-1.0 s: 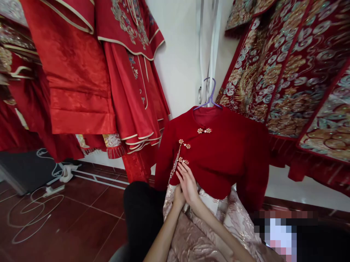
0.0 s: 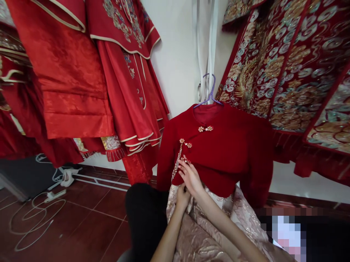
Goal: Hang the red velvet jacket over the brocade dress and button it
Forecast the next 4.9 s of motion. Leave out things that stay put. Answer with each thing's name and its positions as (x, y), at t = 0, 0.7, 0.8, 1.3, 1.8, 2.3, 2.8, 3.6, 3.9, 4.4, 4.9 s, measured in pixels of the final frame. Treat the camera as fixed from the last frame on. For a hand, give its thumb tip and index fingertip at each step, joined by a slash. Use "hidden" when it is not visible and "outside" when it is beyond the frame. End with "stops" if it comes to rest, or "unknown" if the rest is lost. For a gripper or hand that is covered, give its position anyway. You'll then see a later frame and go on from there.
red velvet jacket: (212, 149) (212, 149) (212, 149) (212, 149) (212, 149) (217, 146) (217, 145) (222, 140) stops
left hand: (190, 189)/(192, 185) (190, 189)/(191, 183) (190, 189)/(192, 183) (190, 190)/(192, 183) (190, 187)/(193, 186) (191, 147)/(192, 144) (193, 143)/(191, 144) (212, 132)/(209, 130) (212, 130)/(210, 131) (210, 130)/(212, 132) (212, 130)/(213, 135)
right hand: (184, 163)/(183, 163) (187, 161)/(185, 161) (187, 161)/(185, 161) (187, 160)/(185, 160) (205, 160)/(200, 160) (223, 155)/(226, 155) (218, 160)/(222, 161) (264, 161)/(271, 162) (263, 161)/(272, 162) (258, 162)/(264, 162) (258, 162)/(265, 162)

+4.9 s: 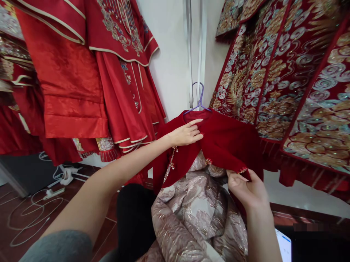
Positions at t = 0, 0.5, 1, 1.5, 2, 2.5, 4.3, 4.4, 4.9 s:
red velvet jacket: (208, 144) (208, 146) (206, 145) (207, 145) (206, 155) (203, 154) (205, 129) (206, 129) (200, 143)
left hand: (198, 137)/(200, 141) (195, 137)/(195, 138) (197, 138)/(197, 134) (196, 137)/(197, 136) (197, 136)/(197, 136) (196, 134)/(196, 135) (161, 129)/(167, 117) (160, 126)/(163, 120) (160, 147)/(161, 145)
right hand: (241, 169)/(247, 170) (235, 164)/(239, 170) (211, 156)/(209, 159) (239, 139)/(232, 143) (240, 125)/(236, 129) (211, 119)/(213, 121) unknown

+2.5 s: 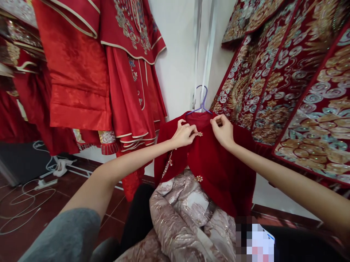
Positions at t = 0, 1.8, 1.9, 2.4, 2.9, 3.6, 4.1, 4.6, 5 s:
red velvet jacket: (205, 151) (207, 129) (207, 130) (201, 143) (160, 170) stops
pink brocade dress: (190, 215) (190, 215) (190, 215) (190, 215) (193, 192) (192, 193) (195, 191) (194, 193) (193, 195)
left hand: (196, 134)/(196, 135) (162, 127)/(169, 116) (162, 124)/(165, 119) (161, 144)/(161, 143) (170, 122)/(173, 117) (170, 122)/(167, 127) (161, 128)/(159, 128) (159, 132)/(156, 133) (160, 143)/(156, 145)

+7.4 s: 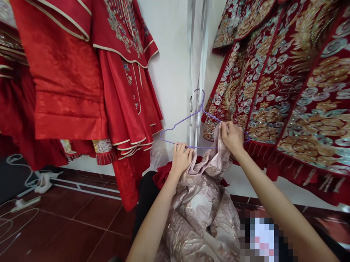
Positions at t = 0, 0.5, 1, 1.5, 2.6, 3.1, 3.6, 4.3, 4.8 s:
pink brocade dress: (200, 207) (200, 209) (202, 203) (202, 201) (201, 203) (201, 203) (199, 201) (198, 198) (198, 198)
left hand: (191, 151)/(191, 151) (192, 151)/(191, 152) (162, 137)/(163, 139) (155, 132)/(157, 134) (172, 125)/(172, 132) (172, 126)/(173, 132) (174, 128)/(175, 130) (160, 168)/(158, 164) (164, 169)/(159, 170)
right hand: (223, 125)/(222, 127) (223, 125)/(222, 128) (223, 122)/(225, 132) (225, 121)/(229, 131) (227, 123)/(227, 132) (229, 123)/(228, 132) (232, 128)/(230, 127) (229, 163)/(223, 159) unknown

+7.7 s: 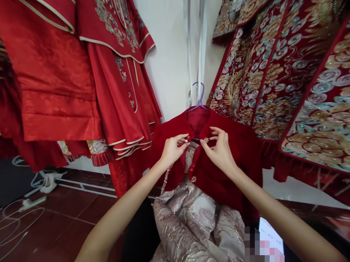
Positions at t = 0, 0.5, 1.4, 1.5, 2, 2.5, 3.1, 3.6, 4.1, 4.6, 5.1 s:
left hand: (189, 144)/(190, 137) (190, 141)/(189, 139) (196, 141)/(194, 140) (196, 141)/(195, 140) (196, 142)/(196, 141) (196, 141)/(197, 142) (187, 146)/(199, 142) (182, 146)/(195, 151) (175, 151)/(176, 154) (173, 149)/(177, 153) (181, 157)/(178, 153)
right hand: (202, 141)/(210, 129) (200, 141)/(196, 137) (200, 138)/(196, 134) (200, 138)/(196, 134) (199, 139)/(198, 133) (199, 140)/(198, 134) (202, 162)/(207, 144) (186, 164)/(187, 155) (184, 158)/(183, 155) stops

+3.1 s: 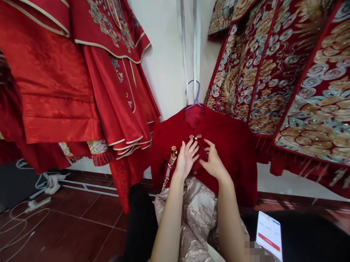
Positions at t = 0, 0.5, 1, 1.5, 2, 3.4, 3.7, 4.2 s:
left hand: (185, 144)/(196, 140) (180, 144)/(192, 149) (173, 150)/(174, 153) (171, 148)/(175, 151) (179, 155)/(176, 152) (170, 169)/(173, 166) (170, 172)/(171, 170) (177, 174)/(179, 174)
right hand: (199, 160)/(204, 142) (183, 163)/(184, 153) (182, 157)/(181, 154) (183, 155)/(181, 153) (182, 155)/(182, 154) (195, 173)/(194, 172) (192, 179)/(191, 175) (185, 178)/(186, 175)

